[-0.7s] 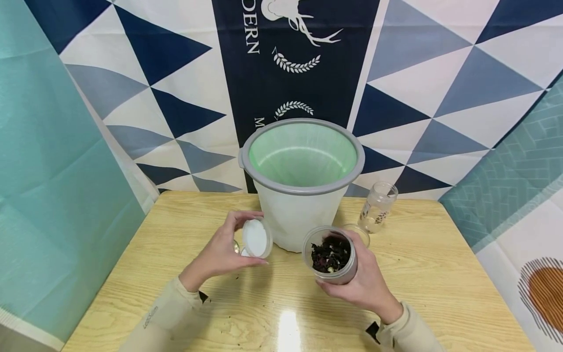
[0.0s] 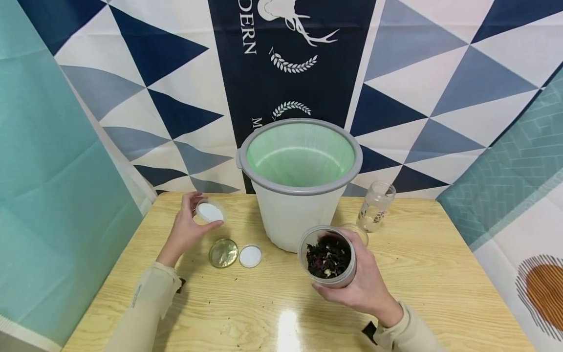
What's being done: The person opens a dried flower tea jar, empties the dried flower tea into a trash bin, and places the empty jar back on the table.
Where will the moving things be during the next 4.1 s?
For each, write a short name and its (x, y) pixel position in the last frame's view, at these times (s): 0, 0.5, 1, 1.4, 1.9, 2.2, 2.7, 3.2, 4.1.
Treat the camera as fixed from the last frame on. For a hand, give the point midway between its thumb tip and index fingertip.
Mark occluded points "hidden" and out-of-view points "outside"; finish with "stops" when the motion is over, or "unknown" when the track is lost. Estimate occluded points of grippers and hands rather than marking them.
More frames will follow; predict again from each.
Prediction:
clear plastic tea jar: (329, 257) (327, 258) (328, 257) (329, 256) (336, 237) (361, 181) (367, 156) (360, 94) (335, 94)
clear jar lid with white liner: (208, 212) (203, 231) (208, 236) stops
dark dried flower tea: (328, 257) (326, 258) (328, 257) (328, 255) (335, 235) (359, 181) (368, 157) (365, 102) (339, 99)
left hand: (220, 208) (214, 224) (217, 234) (218, 235) (221, 192) (266, 165) (298, 194) stops
right hand: (329, 257) (327, 257) (328, 256) (329, 255) (335, 234) (358, 182) (367, 158) (363, 102) (346, 96)

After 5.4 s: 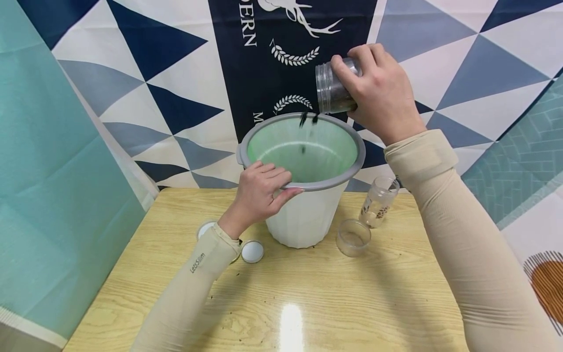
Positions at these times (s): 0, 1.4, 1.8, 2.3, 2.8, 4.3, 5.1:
right hand: (353, 77) (352, 65) (350, 66) (351, 66) (350, 70) (346, 65) (345, 63)

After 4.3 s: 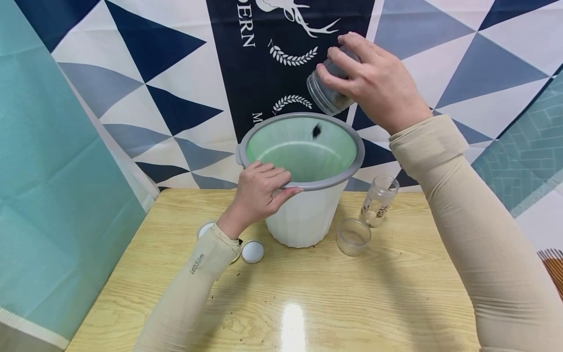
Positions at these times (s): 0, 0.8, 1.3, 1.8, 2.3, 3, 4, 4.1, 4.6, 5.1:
clear plastic tea jar: (332, 84) (331, 81) (330, 84) (330, 83) (332, 82) (328, 92) (346, 108) (353, 109) (373, 148) (401, 181)
dark dried flower tea: (335, 92) (333, 89) (330, 94) (312, 140) hidden hidden hidden hidden hidden hidden
left hand: (298, 190) (298, 191) (298, 192) (299, 191) (299, 192) (299, 192) (311, 183) (312, 182) (352, 192) (390, 215)
right hand: (344, 65) (343, 63) (342, 63) (343, 63) (344, 61) (340, 77) (353, 108) (361, 111) (381, 143) (409, 173)

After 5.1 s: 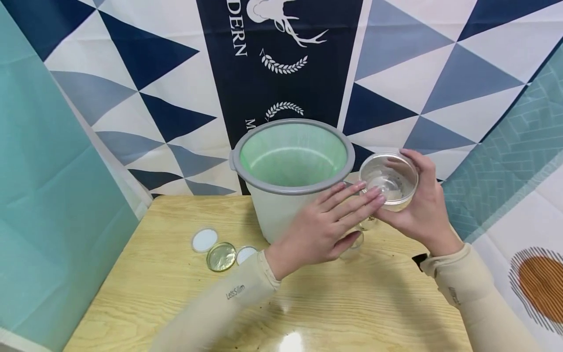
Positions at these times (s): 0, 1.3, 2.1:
clear plastic tea jar: (389, 183) (384, 231) hidden
left hand: (379, 217) (392, 259) unknown
right hand: (396, 175) (395, 229) unknown

